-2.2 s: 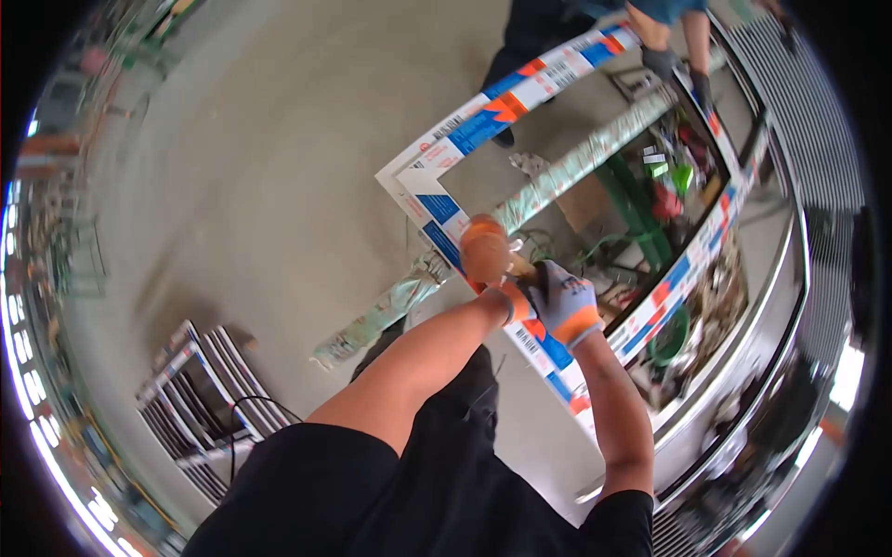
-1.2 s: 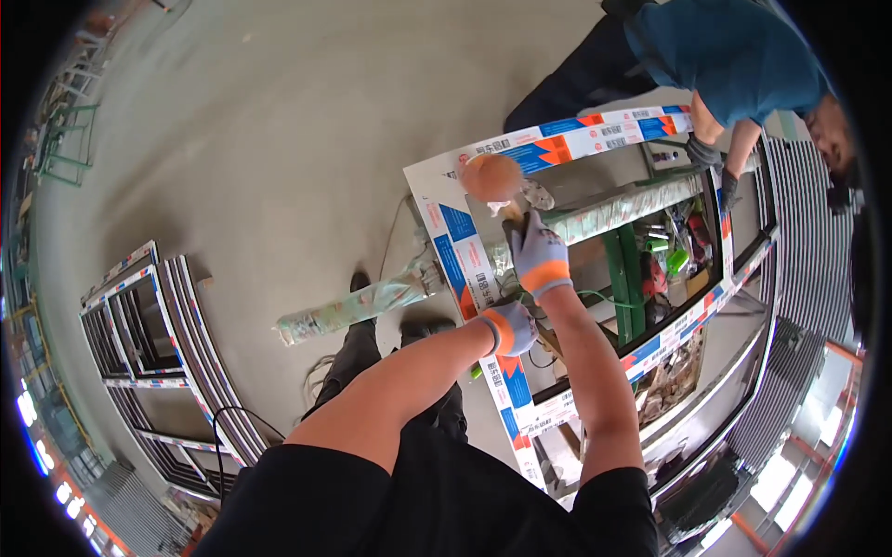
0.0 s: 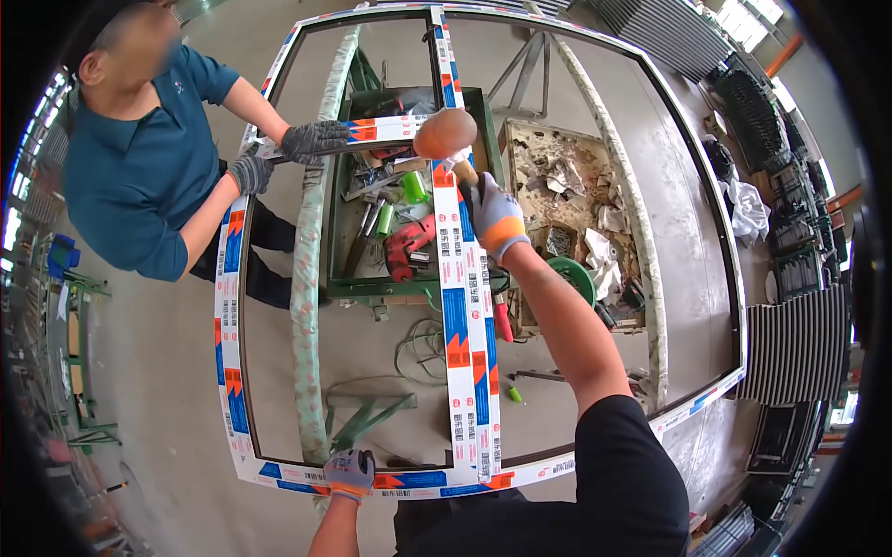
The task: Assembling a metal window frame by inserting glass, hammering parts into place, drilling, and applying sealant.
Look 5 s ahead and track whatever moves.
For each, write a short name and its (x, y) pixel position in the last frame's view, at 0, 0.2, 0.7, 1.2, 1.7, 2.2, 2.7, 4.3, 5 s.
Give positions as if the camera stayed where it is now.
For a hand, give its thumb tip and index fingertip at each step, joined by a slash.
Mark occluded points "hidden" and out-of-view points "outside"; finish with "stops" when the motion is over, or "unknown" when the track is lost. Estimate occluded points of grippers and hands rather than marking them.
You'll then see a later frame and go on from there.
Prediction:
wooden-handled rubber mallet: (454, 150) (449, 185) (440, 174) (550, 228) stops
left hand: (368, 456)/(359, 459) (368, 460)/(358, 463) (480, 317)/(469, 291) (502, 307)/(484, 269) (496, 302)/(476, 268) (495, 302)/(476, 267) (495, 303)/(482, 266) (481, 312)/(473, 295) (379, 445)/(368, 432)
right hand: (468, 193)/(480, 197) (469, 207)/(482, 211) (471, 219)/(465, 209) (484, 130)/(487, 134) (515, 373)/(520, 357) (457, 408)/(496, 365) (457, 405)/(498, 361) (458, 394)/(500, 357) (484, 357)/(476, 339)

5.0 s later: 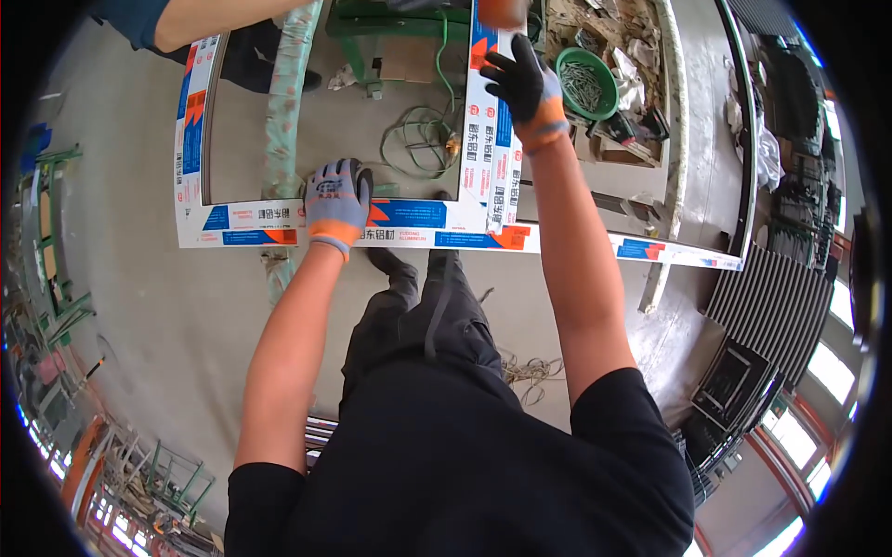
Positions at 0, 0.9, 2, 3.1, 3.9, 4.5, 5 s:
green and red cordless drill: (626, 134) (626, 134) (640, 146) (611, 145) (658, 226) (656, 219) (644, 218)
left hand: (360, 178)/(349, 160) (374, 174)/(360, 167) (351, 197)/(341, 183) (312, 215)/(301, 202) (556, 94)/(562, 77) (550, 91)/(546, 84) (594, 67)/(591, 68)
right hand: (521, 49)/(509, 40) (561, 209)/(573, 199) (640, 145)/(636, 132) (611, 176)/(611, 174) (638, 224)/(637, 223) (623, 219)/(639, 208) (617, 214)/(626, 204)

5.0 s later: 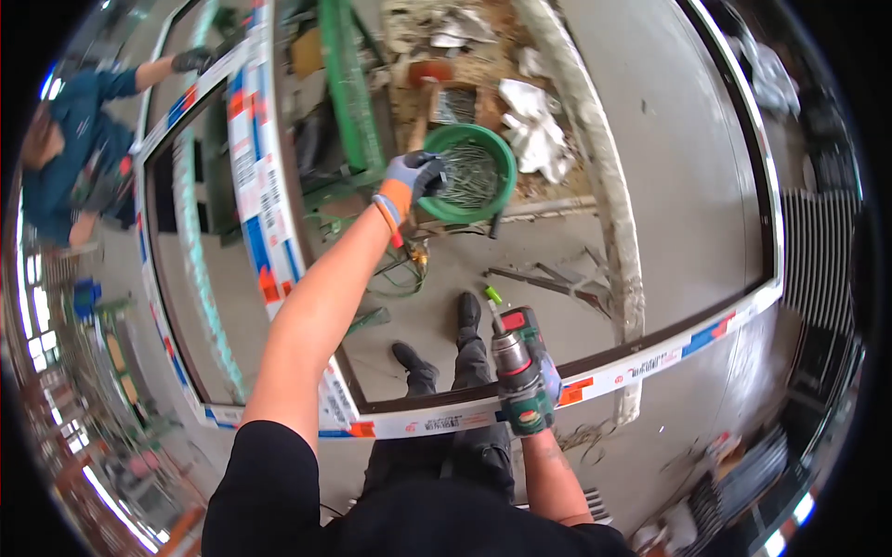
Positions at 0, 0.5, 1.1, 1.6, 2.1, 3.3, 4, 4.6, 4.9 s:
green and red cordless drill: (520, 373) (333, 436) (270, 469) (239, 446) (210, 338) (264, 339) (283, 336) (267, 339) (273, 337)
metal screw: hidden hidden (261, 477) (251, 460) (246, 380) (269, 397) (259, 407) stops
left hand: (438, 161)/(439, 161) (285, 430)/(283, 418) (267, 480)/(262, 471) (255, 462)/(253, 457) (245, 390)/(245, 379) (264, 409)/(269, 401) (252, 424)/(248, 410) stops
right hand: (497, 366)/(512, 345) (349, 454)/(318, 427) (286, 482)/(267, 470) (254, 463)/(242, 454) (216, 350)/(213, 341) (268, 344)/(260, 332) (284, 333)/(281, 336) (264, 334)/(268, 338) (266, 325)/(273, 332)

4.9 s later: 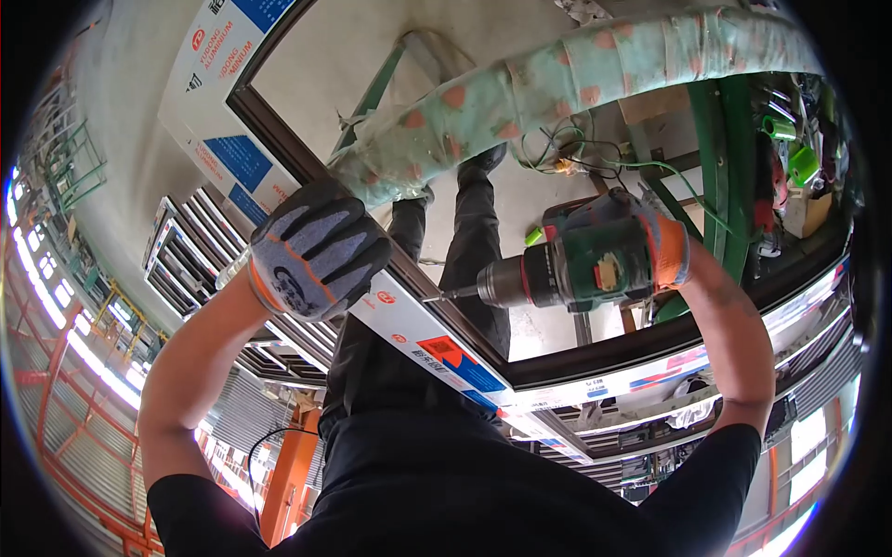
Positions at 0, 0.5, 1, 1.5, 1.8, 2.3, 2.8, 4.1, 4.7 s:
green and red cordless drill: (580, 262) (579, 264) (581, 267) (584, 270) (583, 270) (587, 272) (583, 269) (561, 274) (555, 277)
right hand: (598, 245)/(573, 230) (590, 282)/(564, 244) (602, 281)/(561, 247) (593, 278)/(563, 241) (596, 268)/(557, 243) (602, 269)/(557, 238) (581, 273)/(553, 250) (562, 262)/(534, 250) (548, 278)/(525, 252)

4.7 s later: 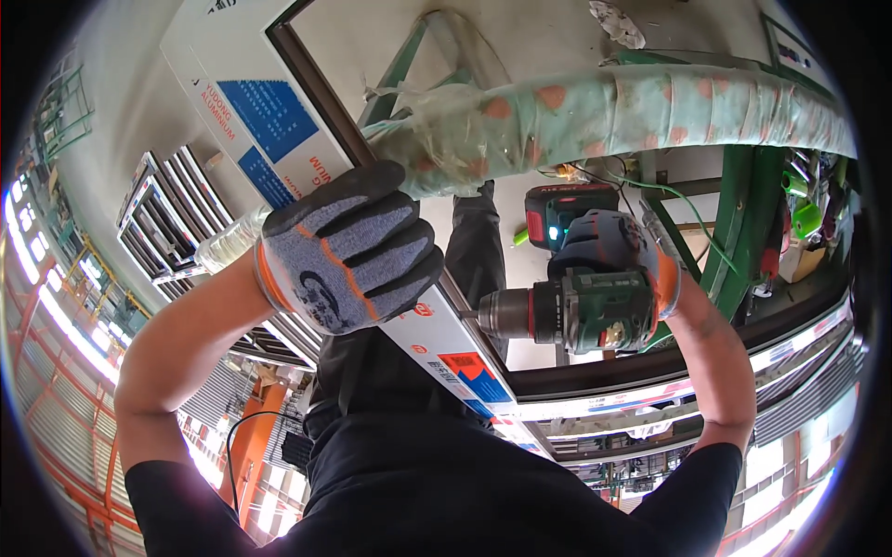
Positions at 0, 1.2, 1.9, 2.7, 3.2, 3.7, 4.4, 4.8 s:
green and red cordless drill: (585, 298) (561, 481) (556, 450) (564, 401) (563, 404) (551, 394) (570, 399) (526, 429)
left hand: (388, 285)/(421, 251) (404, 359)/(472, 354) (528, 475)/(560, 428) (549, 427)/(559, 389) (548, 431)/(557, 391) (539, 428)/(552, 368) (552, 427)/(564, 394) (485, 464)/(518, 425)
right hand: (578, 298)/(558, 268) (519, 481)/(554, 471) (584, 435)/(601, 428) (698, 314)/(700, 310) (703, 315)/(704, 312) (702, 317)/(703, 312) (661, 430)/(667, 427) (585, 449)/(598, 451)

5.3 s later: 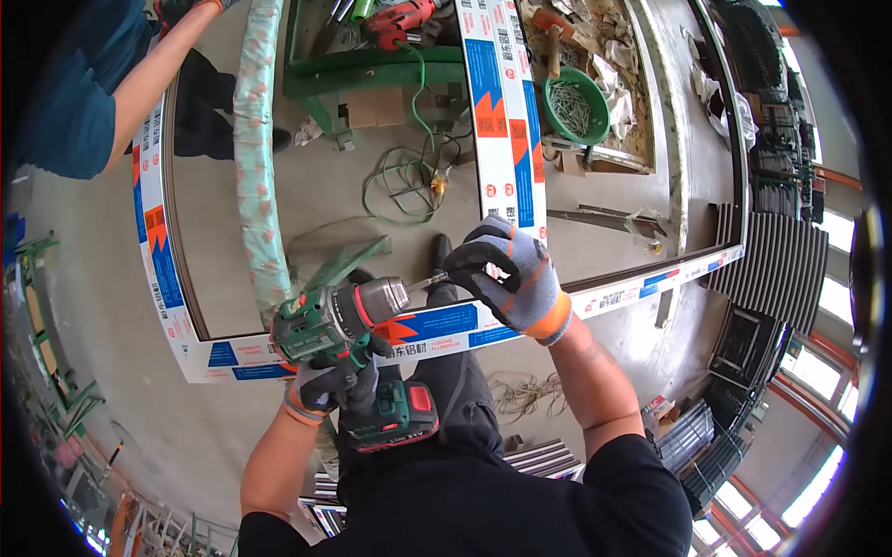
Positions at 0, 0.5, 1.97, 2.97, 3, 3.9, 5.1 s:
green and red cordless drill: (341, 338) (351, 291) (375, 229) stops
metal screw: (450, 274) (455, 237) (468, 205) (476, 202) stops
left hand: (350, 377)/(382, 339) (341, 309)/(376, 286) (371, 230)/(411, 259) (366, 234)/(400, 264) stops
right hand: (469, 273)/(458, 261) (471, 234)/(461, 225) (488, 204)/(481, 188) (530, 176)/(530, 159) (530, 175)/(530, 159) (529, 178)/(542, 164) (501, 110)/(523, 102)

